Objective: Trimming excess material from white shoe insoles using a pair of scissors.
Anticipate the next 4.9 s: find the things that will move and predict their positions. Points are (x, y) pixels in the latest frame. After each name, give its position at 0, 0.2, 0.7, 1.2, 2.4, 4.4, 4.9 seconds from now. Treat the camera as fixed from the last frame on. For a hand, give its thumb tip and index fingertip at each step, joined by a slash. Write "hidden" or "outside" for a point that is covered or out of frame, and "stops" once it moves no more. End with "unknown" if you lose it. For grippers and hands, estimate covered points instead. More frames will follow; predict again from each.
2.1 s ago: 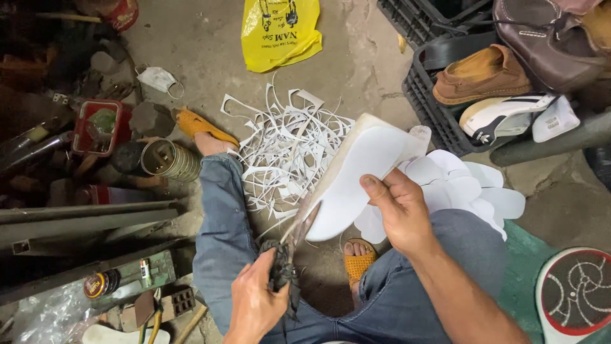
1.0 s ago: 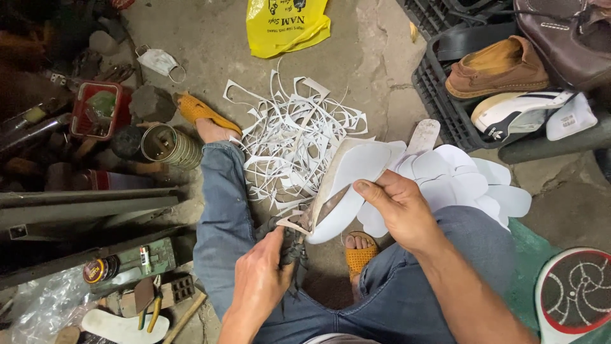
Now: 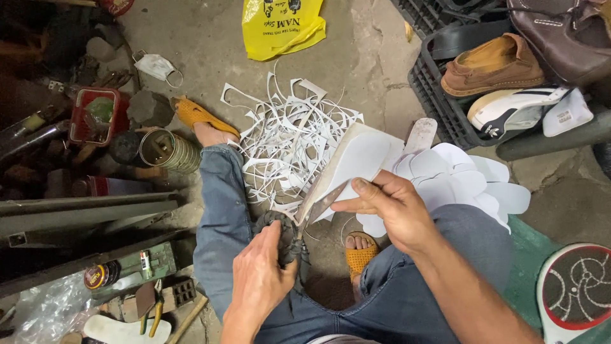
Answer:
large scissors with cloth-wrapped handles: (299, 230) (299, 228) (300, 224) (306, 229) (312, 226) hidden hidden
left hand: (290, 262)/(277, 222) (291, 260)/(279, 218) (285, 256)/(278, 215) (298, 262)/(290, 223) (304, 259)/(293, 220) (203, 123)/(213, 120) (219, 125)/(211, 121)
right hand: (358, 189)/(357, 192) (358, 192)/(350, 189) (362, 188)/(371, 201) (361, 192)/(351, 187) (354, 195)/(346, 188) unknown

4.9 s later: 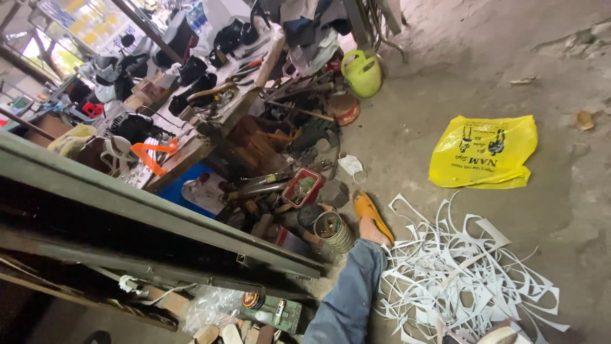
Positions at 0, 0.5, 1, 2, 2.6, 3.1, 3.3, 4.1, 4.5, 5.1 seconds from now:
large scissors with cloth-wrapped handles: hidden (447, 340) (439, 333) (485, 292) (487, 284) (500, 309) (498, 313) (505, 318) (506, 320) (499, 320)
white insole sheet: hidden (507, 313) (499, 296) (551, 262) (558, 286) (559, 303) (554, 308) (549, 319) (545, 318) (559, 333)
left hand: (380, 221)/(375, 215) (426, 328)/(422, 299) outside/(429, 337) (473, 323)/(472, 301) (472, 317)/(483, 293) (483, 339)/(478, 292) outside/(484, 293) outside/(498, 304) outside/(504, 315) outside/(484, 314)

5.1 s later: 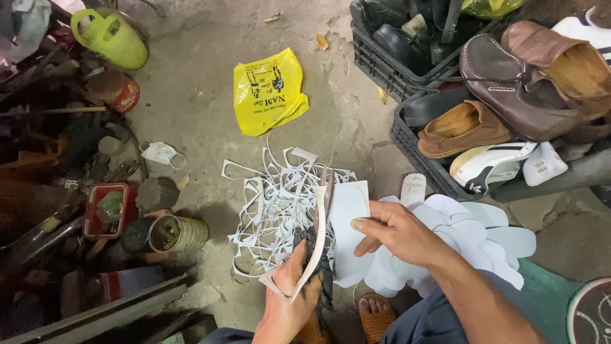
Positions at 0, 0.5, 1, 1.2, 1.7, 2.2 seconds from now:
large scissors with cloth-wrapped handles: (319, 243) (314, 252) (312, 257) (311, 261) (310, 266) (312, 267)
white insole sheet: (350, 229) (372, 233) (372, 242) (373, 244) (368, 249) (370, 249)
left hand: (315, 276)/(308, 246) (299, 291)/(296, 256) (301, 293)/(296, 253) (298, 300)/(295, 257) (295, 303)/(296, 260) (292, 301)/(294, 259)
right hand: (358, 228)/(347, 226) (376, 233)/(367, 232) (377, 240)/(372, 243) (379, 241)/(368, 236) (375, 248)/(367, 243) (373, 246)/(367, 236)

